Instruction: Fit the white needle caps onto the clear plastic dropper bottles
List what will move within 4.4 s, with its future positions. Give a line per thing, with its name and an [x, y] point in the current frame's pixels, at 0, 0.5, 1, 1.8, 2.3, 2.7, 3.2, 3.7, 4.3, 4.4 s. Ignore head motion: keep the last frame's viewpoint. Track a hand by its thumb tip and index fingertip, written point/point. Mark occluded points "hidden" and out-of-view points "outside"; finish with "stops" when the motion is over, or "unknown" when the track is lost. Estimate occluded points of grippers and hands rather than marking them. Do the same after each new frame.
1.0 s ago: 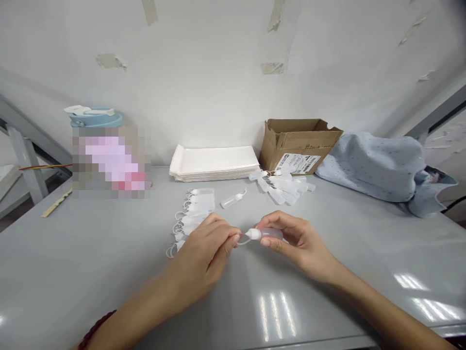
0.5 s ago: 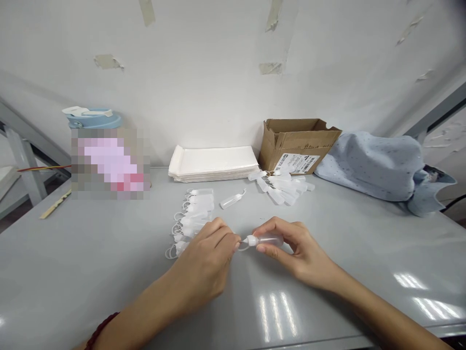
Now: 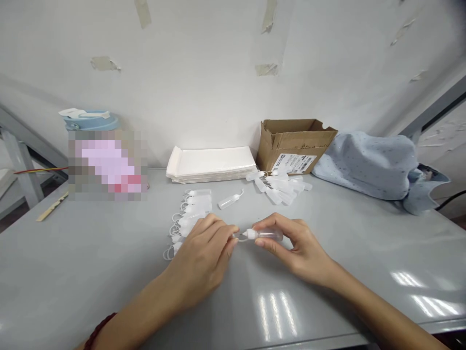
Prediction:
clear dropper bottle with white cap: [264, 234] [263, 240] [259, 242] [227, 232] [226, 233] [230, 231] stops
clear dropper bottle with white cap: [229, 201] [229, 201] [229, 201] [224, 202] [274, 201] [263, 216] [262, 218] [261, 223] stops
left hand: [231, 240]/[241, 239] [231, 241]/[238, 246] [231, 245]/[240, 250] [221, 239]/[216, 253] [227, 235]/[230, 231] [229, 236]/[236, 229] [228, 233]/[235, 241] stops
right hand: [257, 241]/[254, 235] [258, 243]/[255, 240] [254, 246]/[250, 244] [232, 202]/[218, 201] [276, 206]/[275, 197] [267, 217]/[264, 211] [265, 223]/[265, 214] [262, 228]/[264, 218] [263, 230]/[266, 223] [263, 231]/[266, 223]

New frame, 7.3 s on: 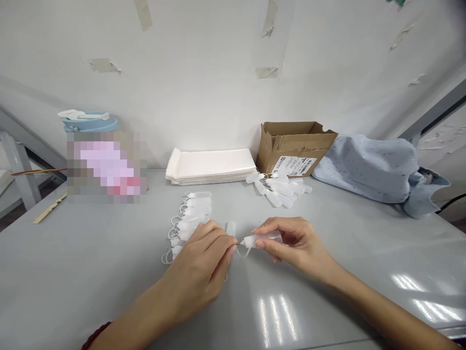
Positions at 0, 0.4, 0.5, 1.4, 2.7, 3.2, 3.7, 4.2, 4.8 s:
clear dropper bottle with white cap: [262, 239] [265, 231] [264, 234] [259, 243] hidden [221, 231] stops
clear dropper bottle with white cap: [252, 177] [252, 177] [252, 177] [252, 177] [252, 177] [252, 177] [247, 179] [256, 177] [252, 228]
left hand: [230, 249]/[240, 256] [232, 247]/[241, 242] [230, 245]/[239, 247] [232, 251]/[242, 260] [221, 236]/[212, 256] [222, 235]/[209, 259] [217, 230]/[204, 253] [220, 231]/[207, 253] [224, 232]/[225, 219]
right hand: [255, 244]/[254, 242] [260, 238]/[258, 233] [259, 240]/[257, 234] [260, 248]/[251, 243] [268, 212]/[261, 197] [258, 192]/[253, 183] [258, 182]/[248, 182] [258, 183]/[250, 188] [262, 229]/[268, 228]

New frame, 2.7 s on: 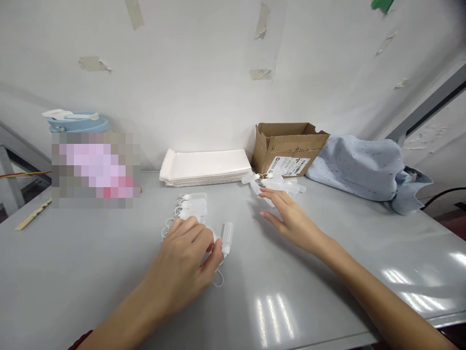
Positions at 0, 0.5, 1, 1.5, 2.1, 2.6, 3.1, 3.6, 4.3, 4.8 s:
clear dropper bottle with white cap: [248, 178] [248, 178] [242, 180] [250, 177] [245, 229] [262, 216] [259, 218] [256, 225] [259, 230] [259, 232]
left hand: [216, 237]/[206, 258] [217, 237]/[204, 261] [212, 231]/[198, 255] [214, 232]/[202, 255] [218, 234]/[220, 219] [217, 232]/[223, 231] [215, 232]/[221, 232] [221, 239]/[231, 241] [221, 240]/[231, 243] [224, 244]/[234, 248]
right hand: [263, 212]/[256, 197] [253, 192]/[248, 183] [253, 182]/[243, 183] [253, 183]/[245, 188] [256, 229]/[262, 228] [264, 222]/[272, 220] [264, 225]/[271, 223] [260, 231]/[265, 226] [259, 235]/[251, 226] [257, 239]/[248, 230]

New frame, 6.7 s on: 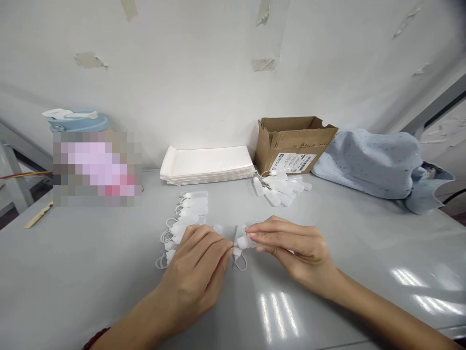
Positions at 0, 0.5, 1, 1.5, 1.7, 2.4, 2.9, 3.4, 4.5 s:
clear dropper bottle with white cap: [253, 240] [251, 237] [251, 236] [251, 237] [251, 237] [252, 239] [233, 222] [223, 230] [224, 226]
clear dropper bottle with white cap: hidden hidden hidden hidden hidden hidden hidden [276, 195] [261, 205]
left hand: [225, 249]/[238, 255] [226, 244]/[233, 247] [224, 243]/[232, 246] [224, 244]/[231, 251] [223, 243]/[230, 250] [223, 247]/[232, 253] [216, 236]/[214, 250] [222, 240]/[213, 255] [218, 234]/[217, 241]
right hand: [263, 243]/[247, 238] [261, 242]/[246, 234] [260, 242]/[245, 234] [260, 242]/[245, 234] [260, 242]/[245, 233] [259, 244]/[247, 236] [257, 219]/[254, 198] [251, 208]/[252, 193] [265, 208]/[258, 202]

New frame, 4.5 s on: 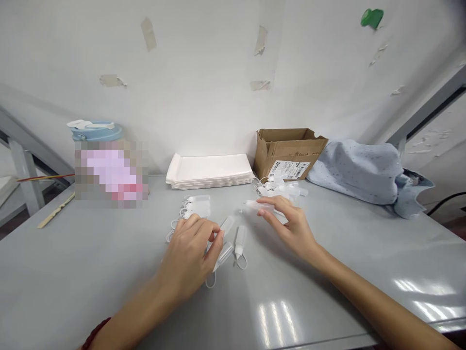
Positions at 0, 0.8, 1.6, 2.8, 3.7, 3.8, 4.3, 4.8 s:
clear dropper bottle with white cap: [259, 207] [259, 219] [258, 223] [258, 224] [258, 230] [258, 231] [256, 228] [254, 234]
left hand: [220, 232]/[219, 239] [230, 242]/[233, 250] [229, 240]/[237, 245] [230, 241]/[237, 246] [227, 244]/[237, 248] [228, 246]/[238, 250] [227, 243]/[235, 245] [227, 247]/[237, 252]
right hand: [263, 210]/[257, 204] [264, 220]/[258, 217] [265, 222]/[257, 221] [266, 223]/[259, 222] [262, 232]/[256, 230] [261, 234]/[255, 232] [262, 229]/[255, 227] [258, 234]/[252, 234]

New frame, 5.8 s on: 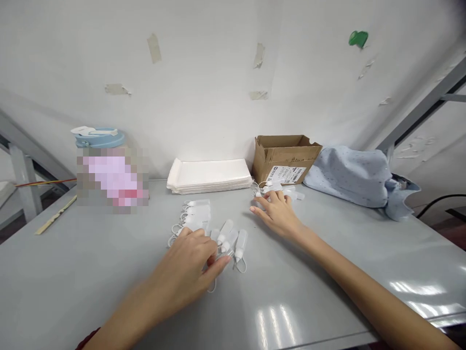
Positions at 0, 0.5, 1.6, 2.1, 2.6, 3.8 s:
clear dropper bottle with white cap: [267, 202] [265, 206] [248, 234] stops
left hand: [226, 255]/[206, 273] [218, 234]/[217, 237] [224, 234]/[229, 239] [224, 235]/[229, 241] [227, 241]/[233, 246] [224, 239]/[229, 245]
right hand: [251, 208]/[253, 203] [266, 209]/[262, 211] [257, 242]/[249, 239] [257, 246]/[248, 244] [260, 249]/[250, 254] [258, 241]/[251, 244]

